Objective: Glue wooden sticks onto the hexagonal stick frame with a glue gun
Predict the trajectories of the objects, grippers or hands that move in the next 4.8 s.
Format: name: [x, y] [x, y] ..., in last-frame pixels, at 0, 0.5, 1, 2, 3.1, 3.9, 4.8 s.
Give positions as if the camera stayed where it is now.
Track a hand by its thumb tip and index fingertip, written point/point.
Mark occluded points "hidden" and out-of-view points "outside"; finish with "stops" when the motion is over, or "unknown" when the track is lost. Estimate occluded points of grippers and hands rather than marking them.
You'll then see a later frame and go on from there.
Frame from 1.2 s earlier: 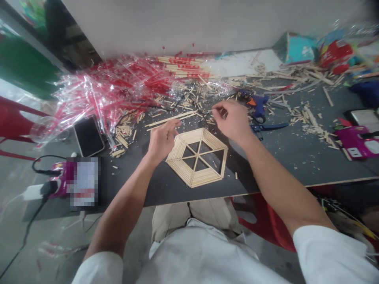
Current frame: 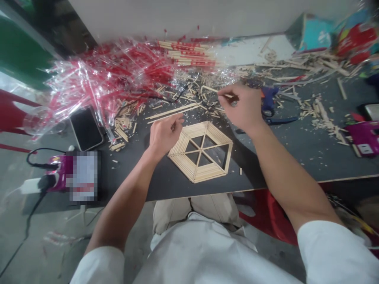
thin wooden stick: [213, 91] [215, 98] [216, 99] [218, 96] [209, 109] [200, 130] [200, 130]
left hand: [177, 122]/[184, 116] [181, 118]/[187, 115] [185, 116]/[182, 129] [193, 135]/[195, 126] [187, 141]/[188, 123] [182, 138]/[182, 122] [183, 136]/[181, 123]
right hand: [218, 97]/[216, 96] [216, 104]/[211, 102] [216, 103]/[211, 102] [218, 100]/[213, 100] [208, 112]/[210, 105] [202, 128]/[205, 129] [202, 130]/[206, 131]

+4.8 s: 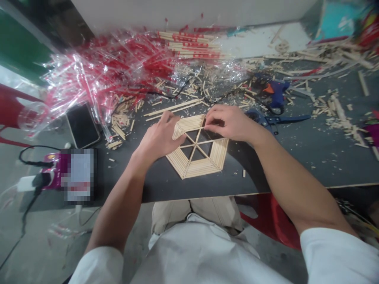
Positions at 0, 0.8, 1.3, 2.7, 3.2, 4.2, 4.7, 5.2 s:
left hand: [183, 135]/[181, 120] [190, 134]/[189, 127] [193, 129]/[194, 130] [193, 129]/[192, 131] [196, 128]/[190, 134] [193, 130]/[197, 129] stops
right hand: [203, 128]/[207, 130] [204, 127]/[205, 130] [204, 127]/[204, 130] [199, 128]/[202, 130] [198, 128]/[200, 129] [199, 129]/[197, 128] stops

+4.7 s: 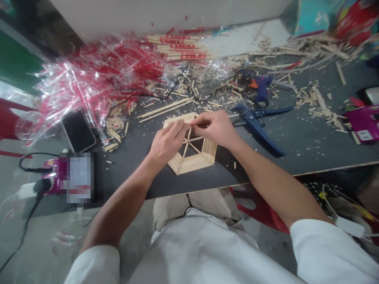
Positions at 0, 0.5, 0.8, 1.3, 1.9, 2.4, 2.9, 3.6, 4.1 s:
thin wooden stick: [191, 125] [191, 124] [192, 123] [202, 122] [205, 125] [201, 119] [195, 113] [206, 119] [204, 118]
blue-handled cutter: [255, 122] [255, 122] [255, 122] [255, 122] [253, 121] [260, 112] [224, 132] [207, 139] [206, 139]
left hand: [184, 129]/[188, 129] [184, 129]/[188, 126] [185, 127]/[188, 124] [188, 129]/[189, 127] [192, 129]/[192, 129] [188, 127]/[187, 128] [183, 123]/[184, 125] [191, 130]/[189, 131] [191, 131]/[187, 132]
right hand: [189, 128]/[188, 128] [190, 125]/[188, 125] [190, 124]/[188, 124] [258, 114]/[266, 94] [258, 133]/[267, 111] [259, 130]/[260, 115] [222, 147]/[220, 149] [206, 155]/[203, 148] [203, 155]/[201, 147]

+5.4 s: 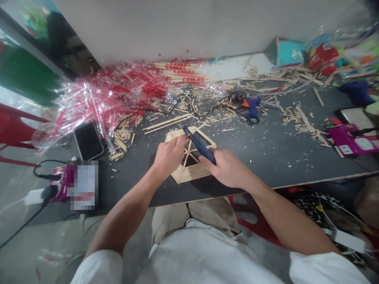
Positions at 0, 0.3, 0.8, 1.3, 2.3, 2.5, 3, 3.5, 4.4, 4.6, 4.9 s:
blue-handled cutter: [200, 145] [196, 141] [197, 139] [235, 135] [256, 139] stops
left hand: [186, 138]/[185, 141] [180, 136]/[181, 139] [179, 135]/[180, 136] [185, 138]/[184, 142] [147, 68]/[148, 71] [149, 72]/[149, 75] [149, 78]/[147, 74] [154, 76]/[147, 71] [150, 65]/[146, 69] [153, 68]/[145, 66] unknown
right hand: [199, 156]/[207, 165] [196, 152]/[204, 159] [198, 149]/[206, 158] [234, 145]/[241, 148] [252, 146]/[266, 133] stops

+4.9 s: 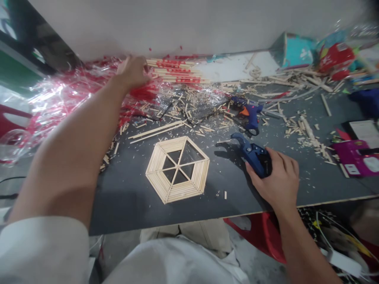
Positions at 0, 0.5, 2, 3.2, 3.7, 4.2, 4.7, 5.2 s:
thin wooden stick: hidden hidden hidden [174, 143] [171, 146] [175, 148] [174, 146] [153, 137]
blue-handled cutter: [255, 155] [256, 157] [269, 170] [257, 190] stops
right hand: [247, 163]/[264, 148] [247, 163]/[263, 147] [262, 166]/[275, 153] [179, 143]/[178, 145] [225, 114]/[222, 114] [198, 130]/[192, 129] [176, 148]/[176, 152] [189, 139]/[189, 141]

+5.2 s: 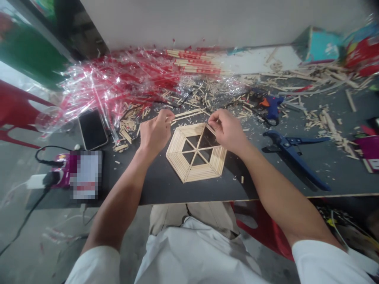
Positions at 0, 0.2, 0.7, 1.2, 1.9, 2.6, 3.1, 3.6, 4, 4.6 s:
thin wooden stick: [174, 121] [188, 128] [186, 131] [170, 120] [181, 126] [178, 120] [180, 120] [182, 123] [183, 123] [188, 125]
blue glue gun with orange trigger: [273, 106] [273, 106] [273, 106] [273, 106] [273, 106] [273, 106] [272, 103] [287, 93] [278, 89] [226, 105]
left hand: [166, 120]/[171, 117] [178, 128]/[180, 127] [170, 133]/[180, 133] [167, 119]/[169, 119] [178, 127]/[179, 125] [175, 120]/[177, 121] [175, 125]/[180, 121] [178, 124]/[180, 125] [181, 123]/[180, 127] [185, 127]/[185, 128]
right hand: [210, 123]/[209, 125] [199, 133]/[194, 128] [192, 134]/[188, 134] [198, 130]/[193, 129] [203, 125]/[201, 124] [255, 108]/[250, 102] [256, 115]/[275, 100] [273, 110]/[281, 97] [253, 103]/[270, 94] [218, 119]/[225, 113]

